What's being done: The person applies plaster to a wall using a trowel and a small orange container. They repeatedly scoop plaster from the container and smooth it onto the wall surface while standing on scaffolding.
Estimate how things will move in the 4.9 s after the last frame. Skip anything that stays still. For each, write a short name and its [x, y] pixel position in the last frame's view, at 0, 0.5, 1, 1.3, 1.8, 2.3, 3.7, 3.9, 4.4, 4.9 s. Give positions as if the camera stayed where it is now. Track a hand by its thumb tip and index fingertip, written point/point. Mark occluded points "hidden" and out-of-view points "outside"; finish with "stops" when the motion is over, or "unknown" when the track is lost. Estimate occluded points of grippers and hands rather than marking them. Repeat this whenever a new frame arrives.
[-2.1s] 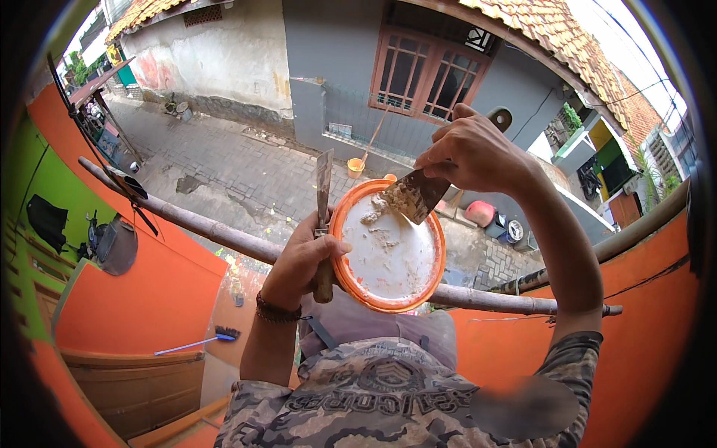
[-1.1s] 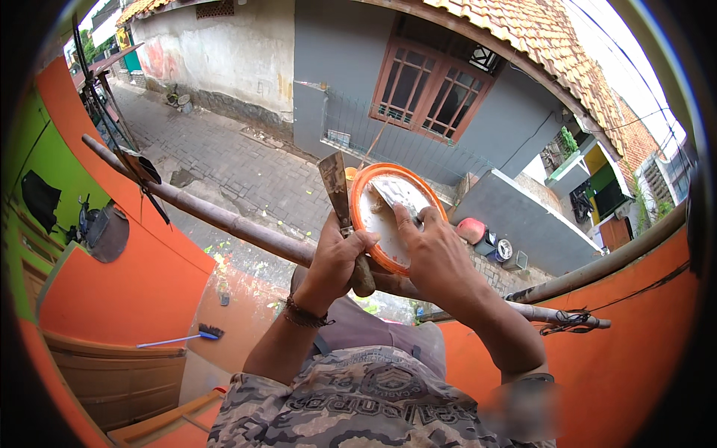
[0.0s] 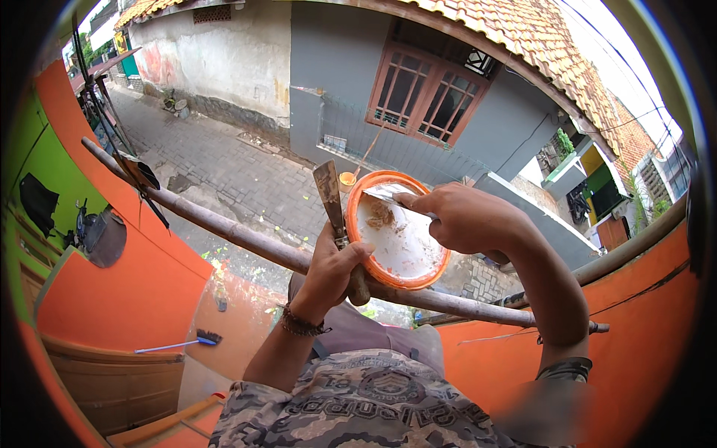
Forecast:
round orange plaster container: [398, 230] [398, 225] [388, 222] [386, 214] [388, 215] [384, 217] [388, 232] [390, 236] [399, 234] [403, 227]
wide steel putty knife: [408, 203] [440, 201] [440, 218] [462, 212] [450, 216] [449, 220] [415, 236] [417, 230] [414, 220] [415, 214]
narrow rusty scraper with wooden handle: [341, 235] [340, 234] [339, 233] [334, 234] [329, 232] [325, 237] [338, 236] [346, 228] [361, 221] [365, 219]
left hand: [368, 244]/[363, 213] [366, 241]/[360, 209] [364, 238]/[357, 210] [362, 237]/[353, 209] [357, 239]/[350, 208] [353, 243]/[346, 211] [366, 249]/[356, 215] [373, 243]/[366, 209] [384, 232]/[378, 203] [386, 232]/[378, 200]
right hand: [443, 225]/[405, 196] [464, 215]/[420, 191] [444, 225]/[430, 220] [463, 207]/[470, 224] [446, 209]/[454, 227] [444, 213]/[454, 232] [412, 231]/[421, 249] [415, 224]/[422, 243] [386, 194]/[429, 229] [386, 203]/[422, 219]

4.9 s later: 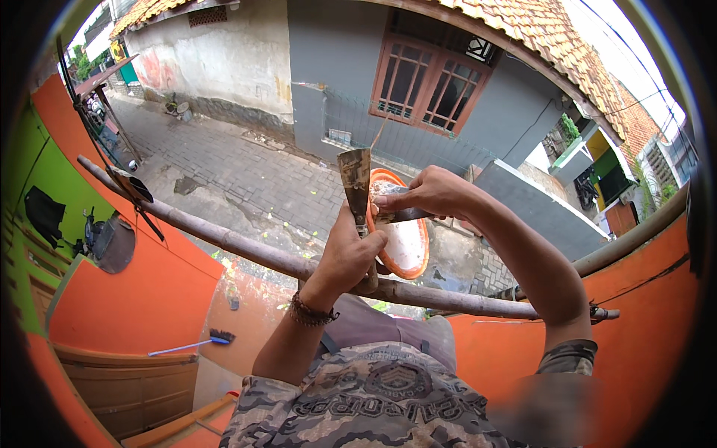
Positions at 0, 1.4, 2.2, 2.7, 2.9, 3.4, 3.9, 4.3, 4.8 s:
round orange plaster container: [399, 227] [406, 231] [399, 221] [398, 219] [392, 213] [381, 209] [369, 208] [376, 206] [385, 209]
wide steel putty knife: [412, 213] [413, 217] [447, 222] [451, 217] [477, 211] [685, 180] hidden hidden hidden
narrow rusty scraper with wooden handle: [360, 221] [364, 226] [343, 225] [339, 219] [331, 217] [323, 213] [314, 210] [319, 209] [329, 210]
left hand: [381, 233]/[373, 200] [384, 235]/[378, 205] [366, 228]/[365, 203] [357, 225]/[364, 204] [350, 218]/[360, 206] [340, 201]/[352, 201] [331, 196]/[344, 204] [340, 198]/[351, 202] [347, 201]/[357, 207]
right hand: [381, 204]/[420, 217] [380, 201]/[414, 219] [433, 217]/[428, 216] [440, 200]/[434, 208] [475, 191]/[464, 191] unknown

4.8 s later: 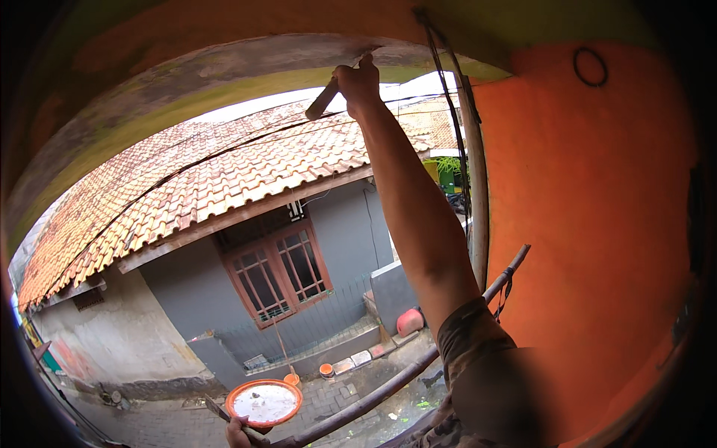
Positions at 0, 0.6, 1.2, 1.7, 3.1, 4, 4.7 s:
wide steel putty knife: [339, 83] [381, 81] [294, 112] [364, 80] [325, 106] [327, 107] [332, 107]
right hand: [337, 74]/[352, 55] [386, 69]/[387, 62] [294, 96]/[304, 77] [371, 67]/[374, 56] [327, 92]/[336, 70] stops

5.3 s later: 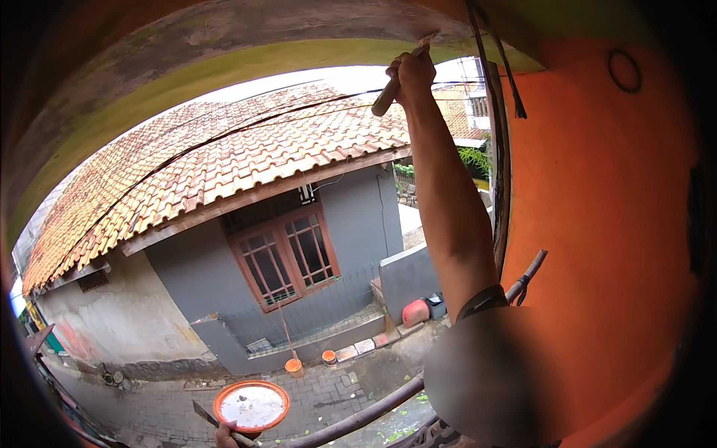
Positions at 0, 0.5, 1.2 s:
wide steel putty knife: [401, 76] [414, 72] [386, 82]
right hand: [400, 56]/[409, 39] [414, 54]/[421, 42] [384, 62]/[389, 45]

